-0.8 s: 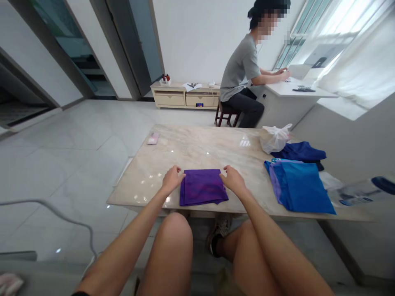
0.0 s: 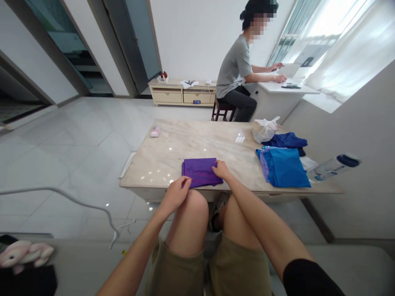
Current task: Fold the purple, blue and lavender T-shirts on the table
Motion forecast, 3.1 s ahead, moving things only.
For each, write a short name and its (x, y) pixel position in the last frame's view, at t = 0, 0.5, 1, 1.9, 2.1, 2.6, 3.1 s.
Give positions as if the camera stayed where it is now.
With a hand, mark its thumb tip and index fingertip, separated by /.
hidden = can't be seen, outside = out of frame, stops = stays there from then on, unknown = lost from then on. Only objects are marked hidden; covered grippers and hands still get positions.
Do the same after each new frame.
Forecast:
purple T-shirt: (201, 172) (201, 174) (212, 161) (209, 167) stops
left hand: (190, 182)/(194, 182) (189, 208)/(192, 195) (192, 207)/(195, 195) (205, 206)/(206, 195) (204, 215)/(204, 196) (186, 218)/(185, 198) (188, 216)/(190, 196)
right hand: (213, 166)/(215, 163) (209, 164)/(212, 164) (212, 146)/(213, 140) (233, 196)/(230, 191) (229, 212)/(231, 194) (226, 216)/(229, 197) (231, 212)/(232, 191)

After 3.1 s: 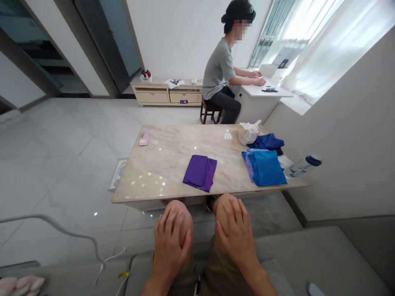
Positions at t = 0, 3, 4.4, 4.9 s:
purple T-shirt: (200, 173) (200, 173) (143, 161) (142, 159)
left hand: (184, 229)/(185, 210) (183, 202)/(186, 204) (141, 153)/(140, 155) (152, 157)/(148, 156)
right hand: (222, 220)/(222, 201) (238, 228)/(219, 211) unknown

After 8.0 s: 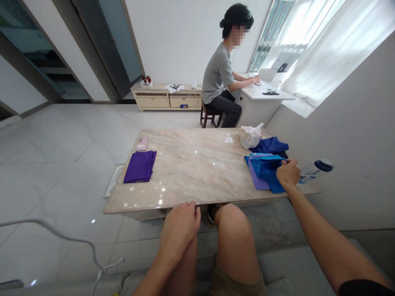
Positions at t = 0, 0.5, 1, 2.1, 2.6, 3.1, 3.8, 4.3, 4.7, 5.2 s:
bright blue printed T-shirt: (270, 169) (228, 143) (209, 166) (203, 172) (199, 158) (192, 175) (189, 184) (196, 179) (198, 174) (197, 189)
left hand: (196, 209)/(194, 214) (199, 166)/(197, 154) (204, 167)/(202, 172) (190, 167)/(190, 172) (160, 141)/(165, 137) (165, 194)/(168, 188) (175, 192)/(171, 184) (181, 152)/(178, 147) (182, 151)/(181, 147) (180, 184)/(177, 184)
right hand: (283, 162)/(285, 161) (263, 114)/(256, 113) (221, 140)/(222, 144) (214, 174)/(215, 178) (233, 130)/(230, 127) (235, 182)/(223, 179) (201, 182)/(199, 175) (205, 155)/(209, 149) (208, 152)/(213, 147) (215, 188)/(221, 186)

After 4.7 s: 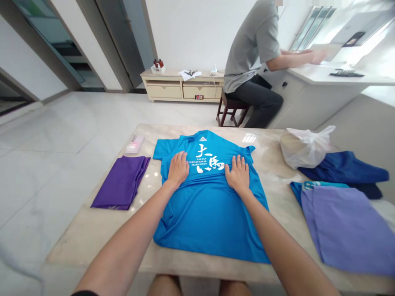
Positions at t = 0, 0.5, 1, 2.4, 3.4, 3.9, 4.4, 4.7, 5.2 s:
bright blue printed T-shirt: (209, 197) (204, 238) (203, 226) (205, 237) (168, 277) hidden hidden hidden hidden
left hand: (186, 160)/(186, 152) (176, 224)/(172, 217) (173, 210)/(170, 192) (162, 250)/(161, 238) (210, 232)/(203, 248) unknown
right hand: (227, 164)/(234, 156) (238, 242)/(247, 236) (236, 216)/(243, 199) (281, 246)/(281, 233) outside/(253, 282) (242, 295)/(220, 279) unknown

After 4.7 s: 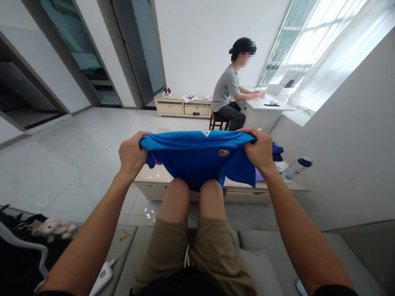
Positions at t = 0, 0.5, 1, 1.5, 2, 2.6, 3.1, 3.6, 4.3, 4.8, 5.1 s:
bright blue printed T-shirt: (199, 159) (195, 163) (194, 160) (193, 153) (196, 168) (197, 153) stops
left hand: (149, 147)/(153, 138) (131, 150)/(139, 142) (139, 144)/(141, 149) (159, 128)/(158, 131) (185, 163)/(182, 157) (186, 155)/(185, 152) (188, 185)/(193, 179) (183, 189)/(186, 181) (183, 185)/(187, 178) stops
right hand: (243, 142)/(235, 134) (251, 149)/(246, 143) (247, 144)/(245, 148) (223, 122)/(225, 125) (209, 165)/(212, 160) (209, 154)/(211, 149) (211, 188)/(209, 180) (208, 189)/(209, 180) (213, 187)/(213, 178) stops

